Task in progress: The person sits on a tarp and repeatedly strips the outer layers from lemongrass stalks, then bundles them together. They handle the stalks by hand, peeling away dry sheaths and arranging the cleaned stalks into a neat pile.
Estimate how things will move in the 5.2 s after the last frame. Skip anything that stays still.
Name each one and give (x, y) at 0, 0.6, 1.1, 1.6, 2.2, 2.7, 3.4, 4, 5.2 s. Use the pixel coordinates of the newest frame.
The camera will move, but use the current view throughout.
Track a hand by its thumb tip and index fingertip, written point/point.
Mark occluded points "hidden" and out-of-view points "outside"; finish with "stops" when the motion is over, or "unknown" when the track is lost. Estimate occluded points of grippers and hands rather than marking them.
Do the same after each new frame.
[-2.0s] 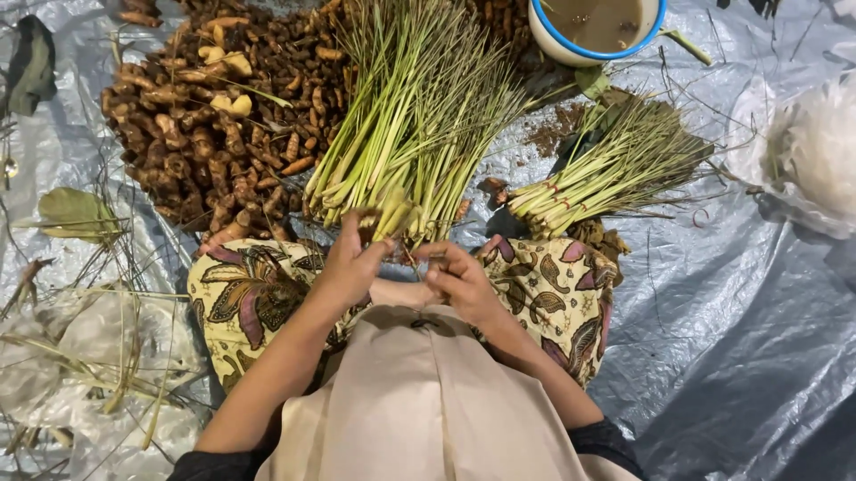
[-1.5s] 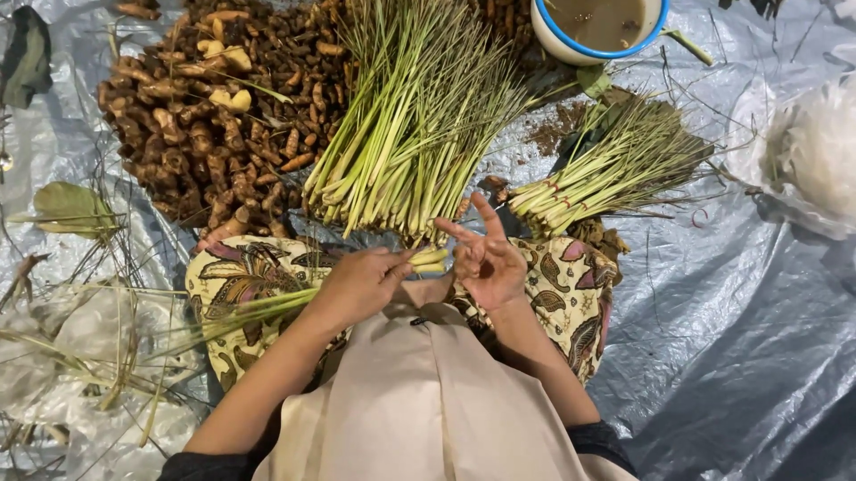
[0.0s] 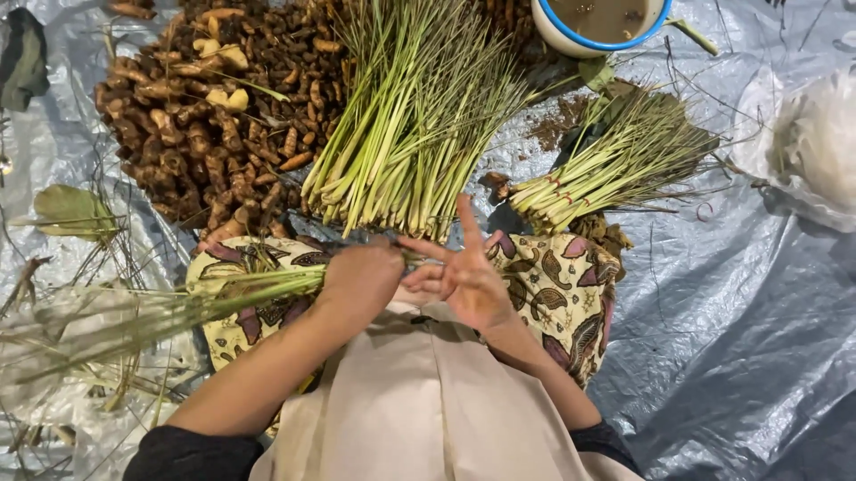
lemongrass bundle: (247, 294) (276, 202) (402, 154) (506, 148) (612, 166) hidden hidden hidden hidden
lemongrass bundle: hidden hidden hidden hidden hidden hidden hidden (517, 169) (293, 172)
left hand: (389, 265)/(382, 259) (404, 268)/(391, 253) (438, 246)/(433, 259) (448, 245)/(441, 236) (354, 226)/(355, 210) (335, 215)/(340, 205) (353, 220)/(344, 210) (346, 208)/(337, 205) (364, 183)/(370, 190)
right hand: (454, 275)/(459, 194) (407, 290)/(412, 255) (414, 274)/(416, 272) (425, 262)/(423, 252) (571, 175)/(627, 171) (448, 181)/(458, 186) (398, 202)/(400, 198) (466, 201)/(462, 204) (433, 211)/(390, 220)

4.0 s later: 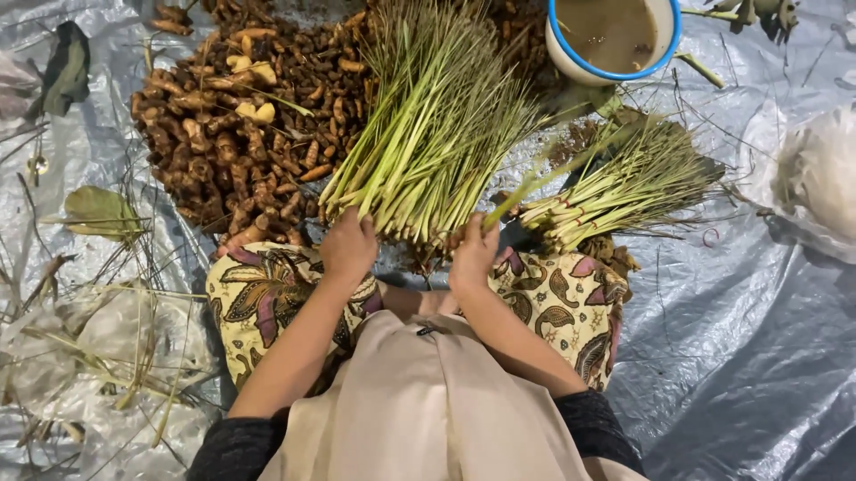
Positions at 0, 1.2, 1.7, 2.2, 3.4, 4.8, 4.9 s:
lemongrass bundle: (532, 184) (320, 179) (309, 182) (302, 211) (353, 206) stops
left hand: (365, 217)/(355, 214) (387, 192)/(390, 200) (392, 228)/(400, 234) (394, 235)/(397, 231) (412, 265)/(414, 255) (421, 263)/(424, 259) (423, 266)/(426, 262)
right hand: (481, 214)/(477, 217) (450, 222)/(408, 229) (425, 230)/(410, 252) (440, 209)/(435, 230) (421, 252)/(426, 234) (449, 238)/(447, 244) (453, 241)/(449, 251)

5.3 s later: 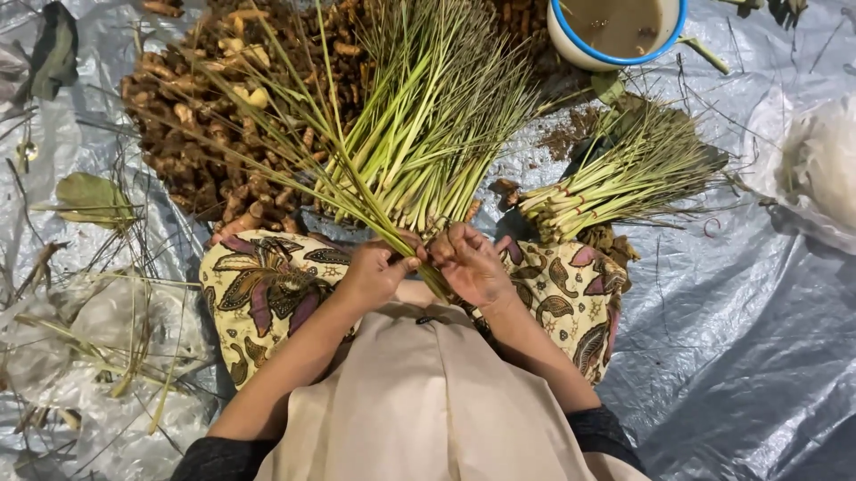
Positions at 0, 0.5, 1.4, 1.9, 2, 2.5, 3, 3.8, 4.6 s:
lemongrass bundle: (350, 194) (360, 202) (338, 205) (295, 211) (302, 206) (365, 197) (379, 203) (313, 202) (305, 204)
left hand: (419, 261)/(422, 255) (420, 270)/(425, 243) (412, 259)/(416, 254) (370, 221)/(375, 220) (376, 227)/(377, 225) (429, 256)/(425, 253) (427, 274)/(424, 281) (398, 242)/(404, 240) (390, 225)/(393, 221)
right hand: (458, 240)/(459, 246) (428, 248)/(431, 248) (472, 232)/(465, 216) (462, 231)/(463, 184) (469, 233)/(475, 183) (439, 249)/(452, 196) (444, 264)/(436, 263) (457, 268)/(454, 244) (443, 253)/(442, 232)

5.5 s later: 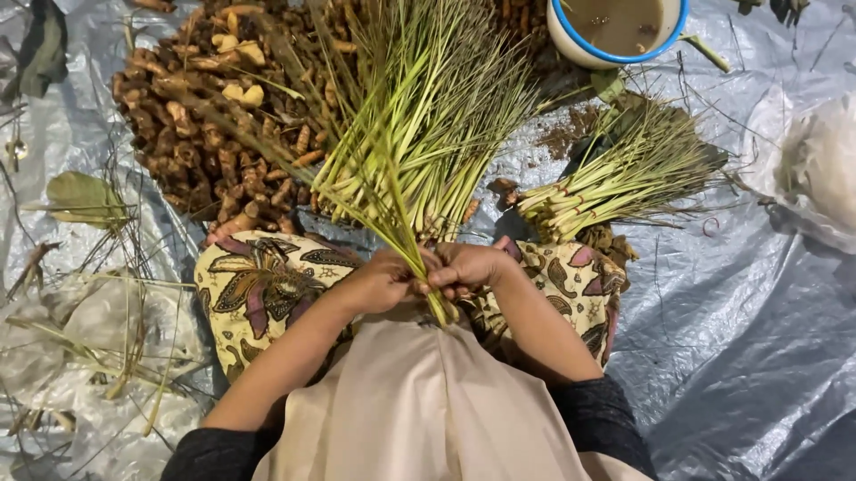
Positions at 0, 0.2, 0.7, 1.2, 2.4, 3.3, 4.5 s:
lemongrass bundle: (384, 207) (361, 202) (293, 208) (293, 231) (279, 217) (285, 234) (381, 163)
left hand: (429, 285)/(436, 276) (416, 265)/(420, 261) (355, 213)/(356, 211) (354, 218)/(355, 217) (373, 215)/(373, 212) (383, 237)/(380, 240) (408, 212)/(408, 227)
right hand: (426, 283)/(426, 288) (438, 263)/(454, 278) (423, 269)/(425, 262) (438, 239)/(440, 208) (426, 266)/(425, 253) (474, 242)/(475, 194) (405, 270)/(412, 262)

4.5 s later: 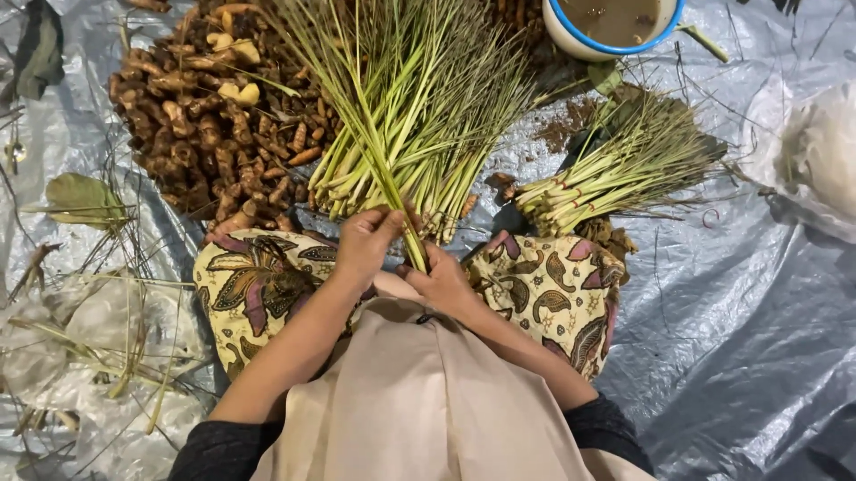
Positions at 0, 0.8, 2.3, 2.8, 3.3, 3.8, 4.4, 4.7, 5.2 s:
lemongrass bundle: (377, 163) (596, 196) hidden hidden hidden hidden hidden hidden hidden
lemongrass bundle: hidden hidden (386, 119) (382, 144) (436, 184) (459, 198) (378, 167) (342, 164) (263, 200)
left hand: (405, 211)/(405, 227) (432, 283)/(438, 279) (367, 175)/(359, 173) (377, 215)/(379, 221) (407, 244)/(419, 252) (435, 309)/(442, 313) (410, 237)/(421, 239) (403, 254)/(410, 253) (360, 252)/(367, 251)
right hand: (403, 270)/(410, 261) (577, 188)/(569, 200) (423, 215)/(420, 219) (414, 198)/(414, 197) (421, 228)/(417, 223) (445, 225)/(429, 229) (434, 251)/(424, 240) (404, 267)/(397, 253) (391, 274)/(373, 256)

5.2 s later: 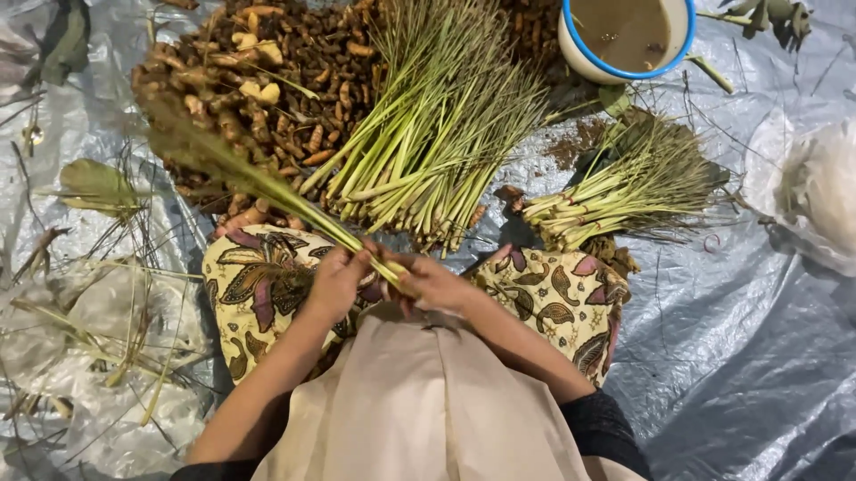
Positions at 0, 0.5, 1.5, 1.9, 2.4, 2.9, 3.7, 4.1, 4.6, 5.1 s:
lemongrass bundle: (278, 194) (270, 187) (263, 207) (267, 208) (286, 192) (352, 188) (329, 202) (316, 194) (333, 195) (340, 194)
left hand: (370, 250)/(377, 249) (345, 223)/(356, 227) (380, 225)/(385, 221) (365, 235)/(371, 237) (373, 246)/(378, 246) (426, 250)/(420, 263) (418, 260)/(421, 255) stops
right hand: (399, 274)/(382, 255) (396, 225)/(381, 213) (447, 254)/(435, 229) (433, 278)/(430, 270) (460, 232)/(466, 227) (435, 247)/(449, 232) (437, 250)/(436, 249) (469, 228)/(462, 231) (436, 252)/(436, 248) (461, 232)/(460, 238)

